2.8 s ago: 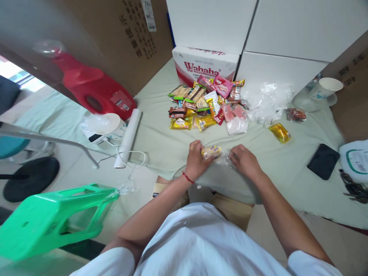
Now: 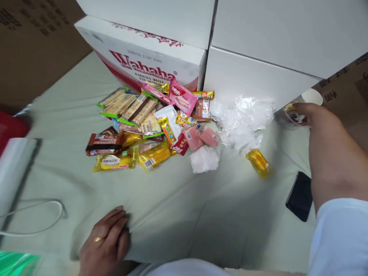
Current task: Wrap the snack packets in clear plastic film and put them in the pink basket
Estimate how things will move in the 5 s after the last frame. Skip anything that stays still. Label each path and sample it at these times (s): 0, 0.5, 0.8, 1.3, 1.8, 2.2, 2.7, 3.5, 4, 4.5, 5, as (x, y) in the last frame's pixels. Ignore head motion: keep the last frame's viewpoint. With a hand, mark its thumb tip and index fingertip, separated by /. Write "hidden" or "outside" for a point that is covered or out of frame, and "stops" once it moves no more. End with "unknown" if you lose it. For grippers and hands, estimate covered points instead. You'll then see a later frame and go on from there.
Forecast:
film-wrapped pale yellow snack bundle: (293, 112) (299, 117) (292, 144) (294, 148) stops
translucent snack container: (290, 119) (299, 124) (287, 149) (287, 153) stops
clear plastic film sheet: (205, 159) (205, 159) (205, 159) (203, 161) (158, 224) (191, 208) (246, 214) (174, 230) (171, 230) (174, 236) (173, 241)
left hand: (125, 227)/(131, 220) (125, 228)/(131, 222) (124, 231)/(132, 222) (104, 246)/(114, 243) (131, 240)/(145, 223) (165, 222)/(162, 206) (190, 182)/(191, 185) (137, 221)/(142, 220) (132, 252)/(130, 213) (89, 268)/(111, 239) outside
right hand: (295, 101)/(300, 107) (292, 136)/(289, 134) (296, 164)/(290, 161) (204, 169)/(206, 166) (163, 235)/(164, 227) (211, 230)/(217, 223) (258, 235)/(262, 218) (176, 230)/(188, 209) (177, 238)/(188, 221) (221, 228)/(227, 210) (198, 256)/(194, 230)

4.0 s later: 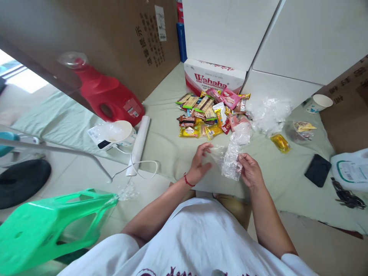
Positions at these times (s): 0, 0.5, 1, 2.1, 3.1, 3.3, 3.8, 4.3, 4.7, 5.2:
clear plastic film sheet: (230, 161) (232, 164) (231, 167) (218, 167) (221, 164) (221, 169) (219, 168) (228, 165) (224, 169) (224, 169)
crumpled plastic film wad: (242, 134) (242, 134) (242, 134) (242, 134) (242, 134) (242, 134) (242, 134) (242, 134) (257, 135) (266, 140)
left hand: (216, 161)/(212, 147) (207, 155)/(205, 156) (215, 192)/(216, 193) (193, 176)/(195, 168) (199, 148)/(199, 151) (207, 149)/(206, 152) (191, 149)/(188, 145) (210, 158)/(213, 149) stops
right hand: (239, 156)/(239, 158) (260, 156)/(261, 157) (246, 173)/(245, 158) (237, 183)/(236, 183) (248, 164)/(245, 164) (224, 167)/(229, 154) (243, 164)/(241, 169) (259, 150)/(260, 144) (250, 146)/(247, 141) (243, 129)/(246, 121)

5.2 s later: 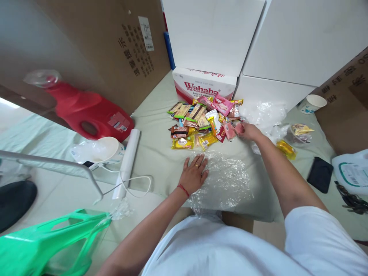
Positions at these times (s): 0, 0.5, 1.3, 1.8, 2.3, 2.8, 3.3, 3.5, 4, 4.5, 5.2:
clear plastic film sheet: (223, 182) (223, 182) (223, 182) (219, 188) (220, 192) (217, 189) (216, 172) (221, 174) (214, 174) (214, 178) (228, 177)
pair of small pink snack packets: (234, 130) (228, 128) (217, 176) (219, 174) (219, 174) (219, 174) (219, 174) (220, 174) (221, 177) (215, 175) (219, 175)
left hand: (207, 170)/(209, 159) (207, 170)/(209, 159) (204, 167)/(206, 156) (203, 166)/(205, 155) (195, 183)/(197, 169) (188, 186)/(191, 186) (172, 162)/(174, 155) (203, 176)/(211, 170) (213, 180)/(221, 174) (181, 159)/(187, 159) (214, 170)/(218, 170)
right hand: (239, 135)/(242, 126) (225, 134)/(230, 128) (224, 180)/(218, 168) (243, 200)/(246, 181) (256, 218)/(256, 201) (245, 191)/(240, 190) (238, 155)/(235, 152) (220, 155)/(220, 146) (221, 170)/(216, 170) (221, 190)/(209, 181) (222, 195)/(214, 185)

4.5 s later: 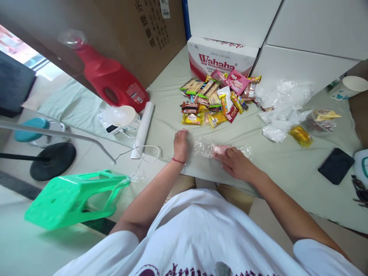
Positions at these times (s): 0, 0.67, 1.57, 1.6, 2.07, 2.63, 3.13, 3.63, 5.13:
clear plastic film sheet: (219, 151) (232, 152) (237, 155) (237, 155) (259, 153) (337, 121) hidden hidden (336, 122)
pair of small pink snack packets: (220, 152) (224, 152) (234, 154) (234, 154) (255, 153) (337, 121) hidden hidden (336, 122)
clear plastic film sheet: hidden hidden (286, 118) (286, 118) (286, 118) (286, 118) (297, 115) (310, 113) (225, 167)
left hand: (189, 133)/(195, 135) (219, 146)/(223, 147) (240, 170)/(242, 169) (240, 171)/(241, 169) (226, 164)/(228, 152) (196, 159)/(197, 155) (194, 159)/(196, 157) (193, 158)/(194, 157) (223, 156)/(220, 154)
right hand: (223, 165)/(214, 155) (224, 169)/(218, 160) (244, 160)/(236, 157) (243, 160)/(235, 157) (262, 154)/(260, 147) (340, 119)/(336, 122) (325, 112)/(323, 109) (322, 115)/(321, 119) (235, 160)/(234, 159)

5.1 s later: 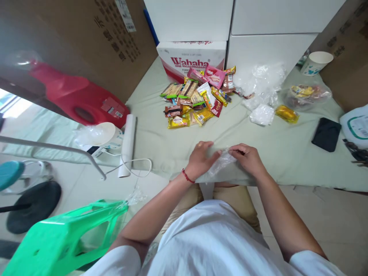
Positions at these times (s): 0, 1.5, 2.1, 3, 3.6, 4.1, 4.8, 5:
clear plastic film sheet: (222, 162) (225, 151) (229, 149) (220, 150) (221, 148) (223, 159) (222, 165) (228, 161)
left hand: (216, 150)/(214, 149) (216, 158)/(214, 163) (202, 143)/(197, 148) (196, 145)/(198, 144) (205, 153)/(204, 154) (202, 146)/(199, 150) (205, 149)/(202, 152) (209, 153)/(206, 154)
right hand: (230, 152)/(229, 151) (221, 161)/(222, 164) (254, 137)/(258, 140) (211, 134)/(213, 136) (213, 148)/(213, 141) (224, 146)/(222, 146) (215, 150)/(216, 155) (207, 157)/(210, 153)

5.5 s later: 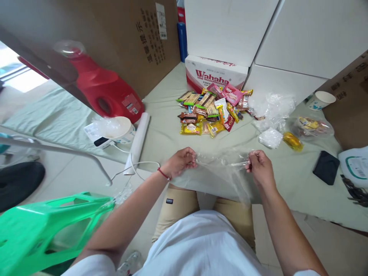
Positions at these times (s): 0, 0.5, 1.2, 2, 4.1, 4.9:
clear plastic film sheet: (223, 170) (223, 164) (230, 167) (228, 168) (225, 166) (225, 166)
yellow-orange snack packets: (222, 114) (222, 114) (222, 114) (222, 114) (233, 110) (238, 113)
dark red snack packet: (229, 123) (229, 123) (229, 123) (229, 123) (245, 130) hidden
left hand: (199, 157)/(193, 155) (191, 153)/(194, 177) (209, 156)/(200, 164) (205, 141)/(204, 150) (214, 155)/(214, 145) (213, 154)/(214, 144)
right hand: (248, 151)/(251, 155) (245, 147)/(246, 150) (253, 140)/(256, 143) (252, 187)/(247, 185) (232, 117)/(239, 109) (234, 126)/(235, 118)

